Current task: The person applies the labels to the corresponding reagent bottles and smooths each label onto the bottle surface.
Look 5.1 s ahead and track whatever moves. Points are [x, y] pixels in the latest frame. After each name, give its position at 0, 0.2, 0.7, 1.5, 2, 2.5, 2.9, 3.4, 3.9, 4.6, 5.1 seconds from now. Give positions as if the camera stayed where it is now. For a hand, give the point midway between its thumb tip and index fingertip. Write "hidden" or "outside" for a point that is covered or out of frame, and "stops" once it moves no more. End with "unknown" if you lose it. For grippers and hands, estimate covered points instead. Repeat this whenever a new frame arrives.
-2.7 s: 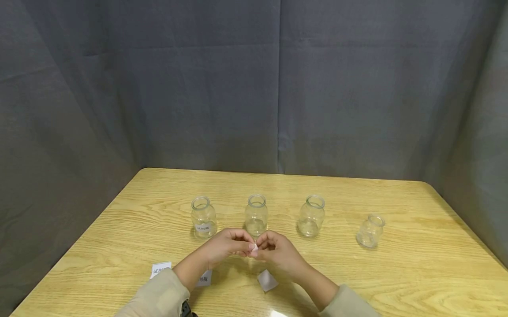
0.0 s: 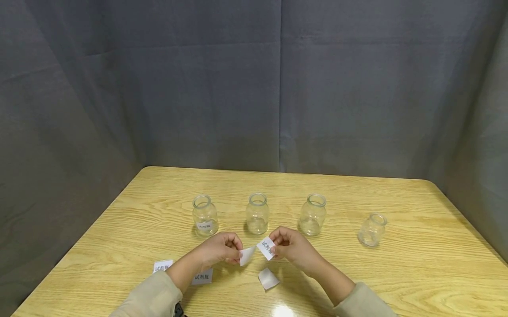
white printed label: [267, 248] [265, 250] [264, 250] [262, 236] [259, 230] stops
left hand: [244, 249] [245, 248] [252, 243] [256, 232] [253, 225] [253, 221] [252, 221] [252, 219] [250, 218] stops
right hand: [269, 242] [269, 242] [267, 240] [270, 230] [267, 223] [266, 219] stops

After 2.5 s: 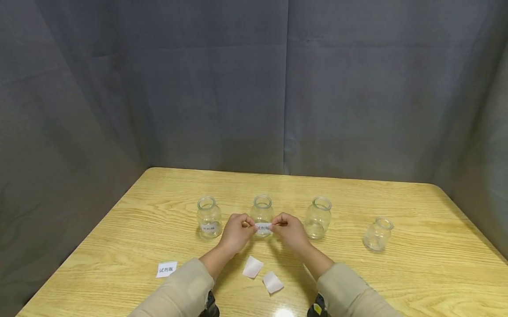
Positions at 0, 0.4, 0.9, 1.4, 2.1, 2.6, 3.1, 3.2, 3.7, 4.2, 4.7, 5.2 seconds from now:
left hand: [257, 224] [257, 223] [256, 222] [254, 220] [256, 218] [256, 217] [250, 222] [247, 225] [233, 233] [220, 244] [212, 258] [207, 263]
right hand: [271, 221] [269, 220] [269, 221] [271, 215] [270, 217] [269, 218] [274, 224] [274, 226] [257, 240] [242, 249] [230, 260] [223, 264]

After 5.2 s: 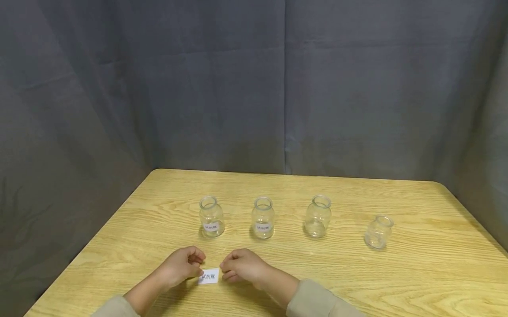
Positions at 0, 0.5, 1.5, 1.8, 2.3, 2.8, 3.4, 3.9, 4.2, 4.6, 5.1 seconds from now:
white printed label: [209, 276] [211, 276] [219, 263] [228, 252] [246, 247] [259, 245] [270, 246] [268, 251] stops
left hand: [209, 261] [212, 260] [221, 248] [227, 240] [241, 236] [254, 240] [261, 239] [263, 243] [263, 245] stops
right hand: [225, 261] [223, 260] [228, 254] [235, 244] [248, 243] [259, 239] [269, 240] [267, 244] stops

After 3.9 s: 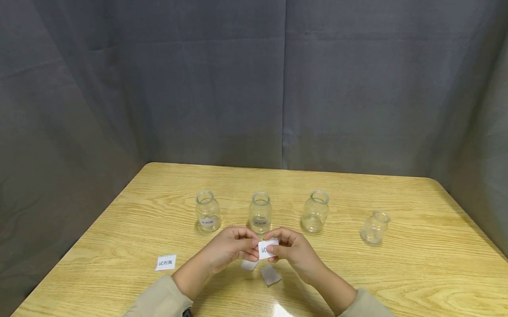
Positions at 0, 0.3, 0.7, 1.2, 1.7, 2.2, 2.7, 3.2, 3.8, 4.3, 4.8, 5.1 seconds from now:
white printed label: [268, 248] [269, 249] [270, 250] [271, 249] [274, 245] [278, 248] [280, 248] [286, 254] [300, 256] [323, 244] [321, 249] [319, 243]
blank label backing paper: hidden hidden hidden hidden hidden hidden hidden [277, 252] [284, 255] [303, 269] [307, 280] [307, 280]
left hand: [261, 239] [261, 241] [262, 242] [263, 243] [266, 241] [276, 243] [279, 245] [274, 242] [278, 245] [300, 257] [308, 241] [309, 235]
right hand: [265, 240] [265, 241] [267, 242] [268, 241] [283, 235] [280, 241] [278, 243] [285, 245] [302, 247] [321, 237] [320, 240] [318, 235]

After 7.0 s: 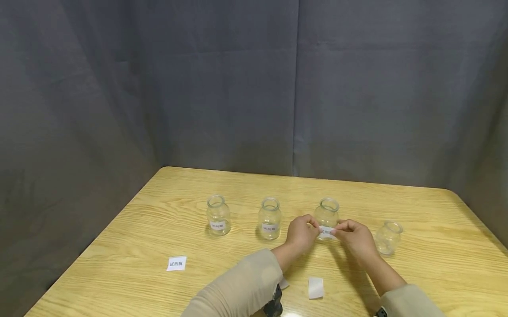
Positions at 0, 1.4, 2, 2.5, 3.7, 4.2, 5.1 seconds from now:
left hand: [317, 226] [318, 220] [318, 223] [319, 221] [266, 240] [221, 239] [188, 250]
right hand: [329, 226] [331, 221] [330, 223] [331, 222] [285, 237] [253, 241] [224, 246]

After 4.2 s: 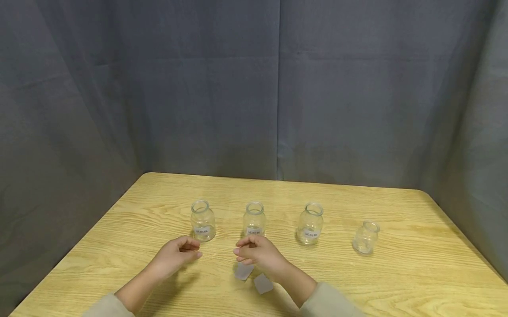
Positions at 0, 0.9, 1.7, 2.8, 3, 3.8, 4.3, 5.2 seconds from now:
white printed label: [159, 271] [159, 272] [162, 270] [203, 259] [212, 252] [247, 241] [260, 247] [267, 252]
left hand: [206, 244] [172, 257] [171, 262] [207, 247] [216, 241] [244, 232] [251, 237] [258, 244]
right hand: [238, 245] [209, 251] [207, 253] [212, 252] [221, 245] [251, 233] [260, 237] [267, 242]

